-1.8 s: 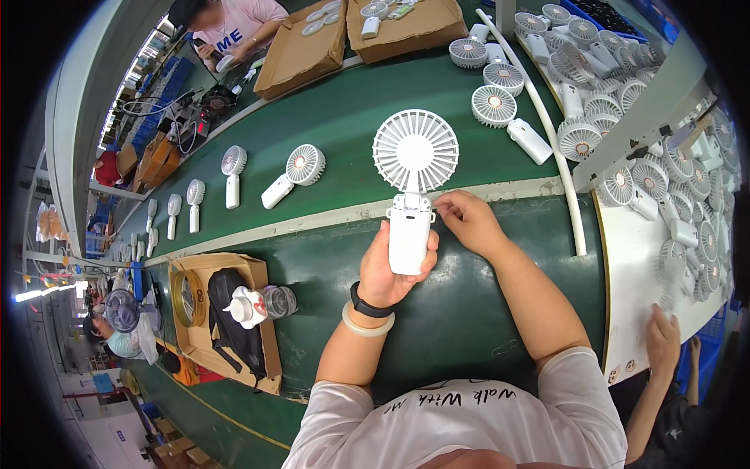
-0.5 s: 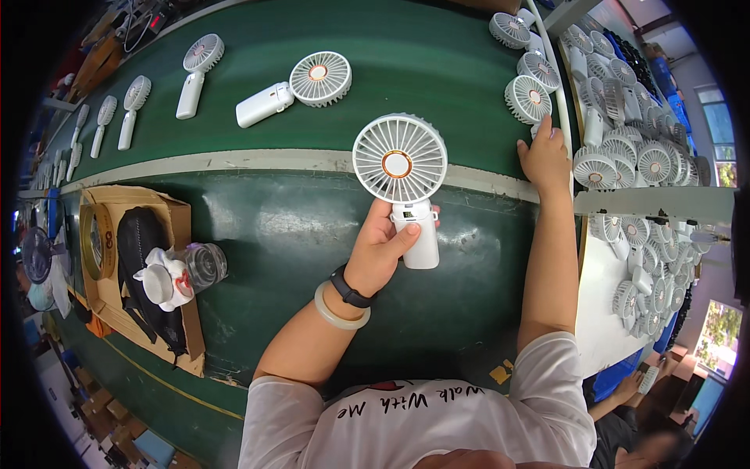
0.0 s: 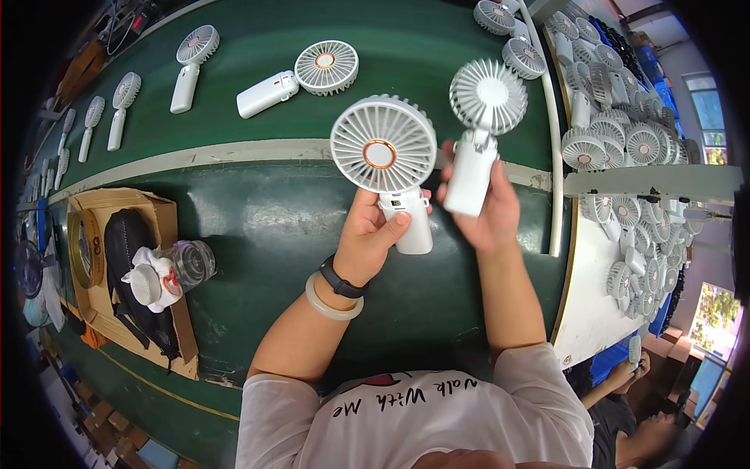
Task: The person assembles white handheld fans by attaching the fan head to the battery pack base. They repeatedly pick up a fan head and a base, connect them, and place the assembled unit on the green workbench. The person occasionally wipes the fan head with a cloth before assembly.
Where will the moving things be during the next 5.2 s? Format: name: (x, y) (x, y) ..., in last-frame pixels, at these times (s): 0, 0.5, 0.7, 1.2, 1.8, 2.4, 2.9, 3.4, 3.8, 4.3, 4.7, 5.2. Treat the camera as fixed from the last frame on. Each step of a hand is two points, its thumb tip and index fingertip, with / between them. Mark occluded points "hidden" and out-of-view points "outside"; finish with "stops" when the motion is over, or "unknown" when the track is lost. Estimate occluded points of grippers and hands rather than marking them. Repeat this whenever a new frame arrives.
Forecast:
white handheld fan: (391, 169) (376, 163) (374, 163) (372, 163) (388, 160) (347, 183) (383, 175) (456, 211) (536, 283) (611, 295) stops
white handheld fan: (482, 129) (478, 137) (477, 139) (482, 142) (469, 154) (252, 243) stops
white handheld fan: (304, 77) (304, 77) (304, 77) (304, 77) (304, 77) (304, 77) (483, 72) (548, 198) (578, 353) stops
left hand: (408, 212)/(404, 171) (399, 202)/(396, 168) (400, 200)/(395, 168) (398, 199)/(395, 167) (406, 203)/(404, 168) (368, 244)/(369, 201) (401, 209)/(401, 184) (476, 290)/(474, 241) (498, 344)/(529, 321) (417, 230)/(410, 190) (486, 242)/(495, 212) (478, 265)/(487, 240)
right hand: (498, 161)/(466, 140) (502, 169)/(454, 161) (501, 169)/(450, 161) (505, 174)/(451, 154) (464, 177)/(446, 161) (335, 164)/(332, 133) (467, 114)/(485, 96) (484, 308)/(494, 254) (535, 348)/(544, 287) (590, 281)/(585, 266) (395, 222)/(402, 180) (389, 245)/(401, 202)

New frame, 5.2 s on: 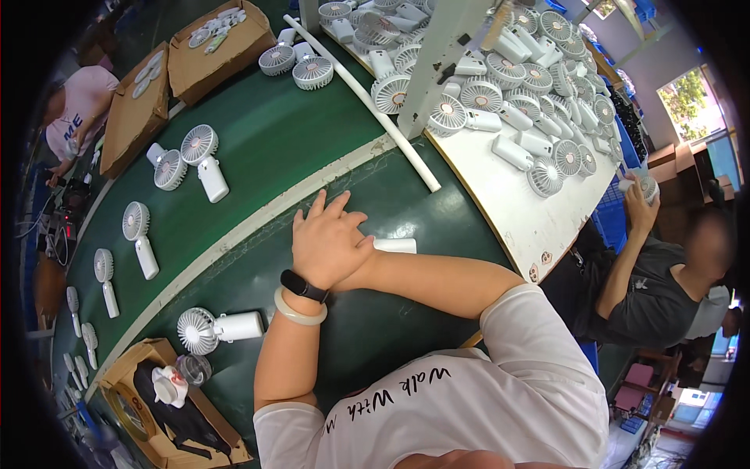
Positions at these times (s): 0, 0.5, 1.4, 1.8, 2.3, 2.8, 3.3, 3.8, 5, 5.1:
white handheld fan: (216, 328) (209, 335) (199, 348) stops
white handheld fan: (377, 246) (388, 296) (308, 223) (273, 228) (283, 223) (292, 222) (298, 219) (326, 211) (535, 160) (535, 160)
white handheld fan: (139, 234) (139, 234) (139, 234) (139, 234) (139, 234) (139, 234) (139, 234) (139, 234) (212, 171) (236, 195)
left hand: (364, 240)/(360, 218) (270, 320)/(256, 296) (344, 279)/(332, 248) (326, 276)/(289, 250) (331, 278)/(289, 250) (332, 278)/(289, 250) (323, 275)/(303, 256) (315, 279)/(297, 260) (221, 203)/(231, 188) (254, 241)/(267, 216)
right hand: (303, 272)/(287, 239) (358, 306)/(324, 277) (342, 184)/(295, 185) (307, 231)/(296, 234) (307, 253)/(293, 237) (306, 249)/(296, 235) (307, 249)/(297, 236) (314, 271)/(287, 221) (505, 166)/(495, 162) (479, 170)/(474, 162)

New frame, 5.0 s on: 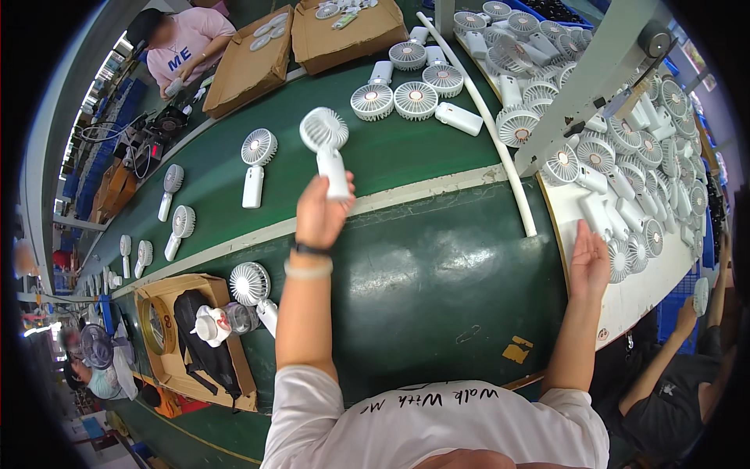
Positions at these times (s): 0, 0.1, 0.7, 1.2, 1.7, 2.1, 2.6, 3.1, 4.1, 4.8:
white handheld fan: (327, 148) (349, 185) (359, 220) (401, 201) (409, 201) (402, 204) (406, 204) (407, 203) (399, 215) (520, 197)
white handheld fan: (257, 162) (257, 162) (257, 162) (257, 162) (307, 152) (339, 220) (332, 220) (327, 235) (332, 234) (351, 241)
left hand: (326, 178)/(339, 167) (349, 227)/(368, 207) (375, 272)/(384, 238) (370, 240)/(351, 206) (301, 179)/(314, 168) (324, 256)/(363, 243) (330, 255)/(362, 238) (365, 253)/(363, 239) (366, 257)/(364, 235) (367, 260)/(361, 236)
right hand: (597, 234)/(589, 225) (573, 230)/(571, 219) (403, 233)/(396, 223) (401, 229)/(398, 213) (404, 236)/(400, 215) (402, 234)/(396, 217) (405, 233)/(400, 215) (411, 233)/(406, 212) (403, 241)/(392, 220) (500, 206)/(502, 196)

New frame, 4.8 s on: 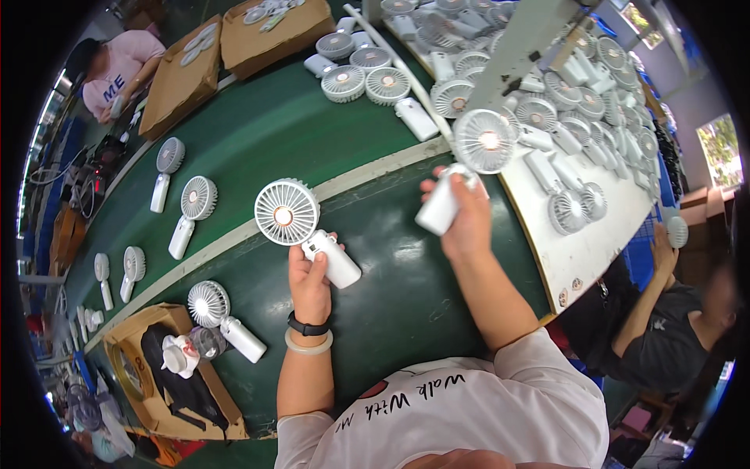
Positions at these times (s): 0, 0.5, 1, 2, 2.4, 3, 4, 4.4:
white handheld fan: (470, 164) (524, 161) (568, 161) (568, 161) (568, 161) (568, 161) hidden hidden
white handheld fan: (304, 229) (369, 222) (356, 202) (470, 187) (502, 188) (529, 188) hidden hidden
white handheld fan: (193, 212) (193, 212) (193, 212) (193, 212) (242, 166) (388, 207) (281, 216) (259, 227)
left hand: (323, 252)/(314, 229) (382, 250)/(369, 217) (378, 238)/(360, 206) (302, 198)/(279, 167) (230, 197)/(213, 179) (341, 248)/(367, 216) (300, 251)/(325, 226) (322, 244)/(317, 225)
right hand: (451, 175)/(452, 167) (421, 217)/(405, 206) (390, 210)/(365, 217) (463, 222)/(446, 199) (480, 221)/(468, 194) (505, 214)/(502, 194) (440, 182)/(435, 165) (366, 118)/(360, 100)

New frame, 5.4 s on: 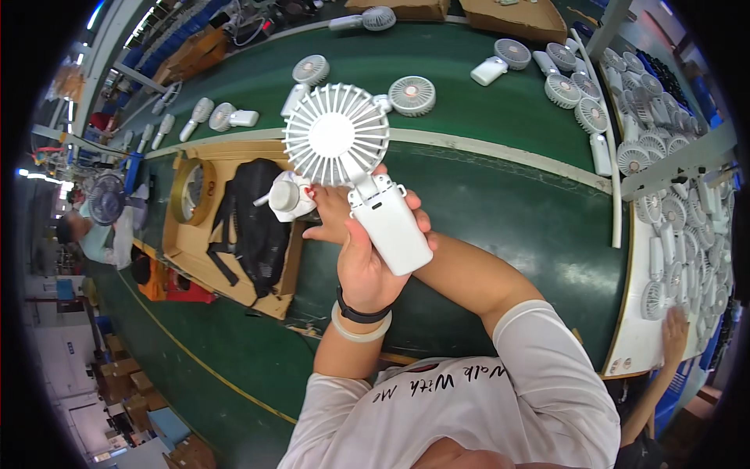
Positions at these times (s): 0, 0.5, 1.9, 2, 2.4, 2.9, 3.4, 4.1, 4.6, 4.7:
white handheld fan: (354, 170) (243, 208) (478, 153) (477, 149) (476, 147) (475, 148) (481, 154) (499, 155) (482, 153) (481, 153)
white handheld fan: (402, 98) (402, 98) (461, 93) (477, 82) (508, 90) (524, 116) stops
clear bottle with white rabbit-shaped lid: (301, 197) (345, 217) stops
left hand: (338, 222)/(381, 171) (286, 251)/(268, 209) (487, 193)/(486, 176) (486, 187)/(485, 173) (486, 183)/(484, 171) (483, 184)/(482, 172) (492, 199)/(483, 171) (503, 204)/(497, 172) (493, 191)/(486, 175) (493, 190)/(486, 174)
right hand: (320, 230)/(315, 189) (373, 224)/(348, 198) (441, 127)/(445, 104) (449, 119)/(460, 103) (527, 129)/(510, 127) (555, 160)/(521, 150) (560, 160)/(525, 148) (565, 162)/(532, 153) stops

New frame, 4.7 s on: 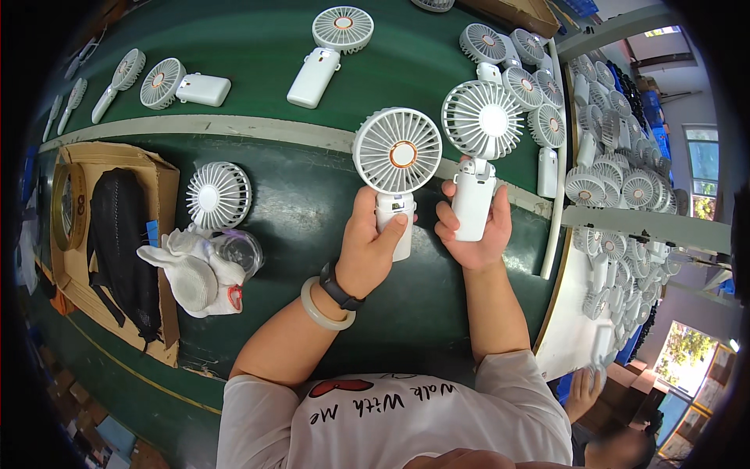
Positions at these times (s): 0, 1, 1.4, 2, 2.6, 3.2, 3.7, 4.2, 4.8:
white handheld fan: (396, 177) (387, 180) (380, 185) (346, 175) (357, 181) (366, 191) (366, 193) (369, 205) (358, 206)
white handheld fan: (479, 150) (456, 161) (459, 163) (379, 169) (394, 177) (409, 190) (409, 190) (413, 197) (401, 191)
white handheld fan: (332, 50) (332, 50) (332, 50) (332, 50) (478, 138) (490, 175) (486, 181) (481, 184) (480, 185)
left hand: (404, 215)/(396, 189) (382, 214)/(397, 185) (353, 200)/(402, 198) (333, 192)/(368, 167) (337, 180)/(405, 181) (349, 206)/(412, 197) (350, 209)/(411, 196) (368, 234)/(417, 207) (371, 234)/(399, 169)
right hand: (506, 185)/(466, 161) (455, 192)/(445, 173) (450, 194)/(447, 174) (416, 175)/(412, 157) (488, 170)/(456, 154) (498, 198)/(455, 187) (457, 211)/(449, 188) (449, 215)/(450, 188) (450, 218)/(447, 190)

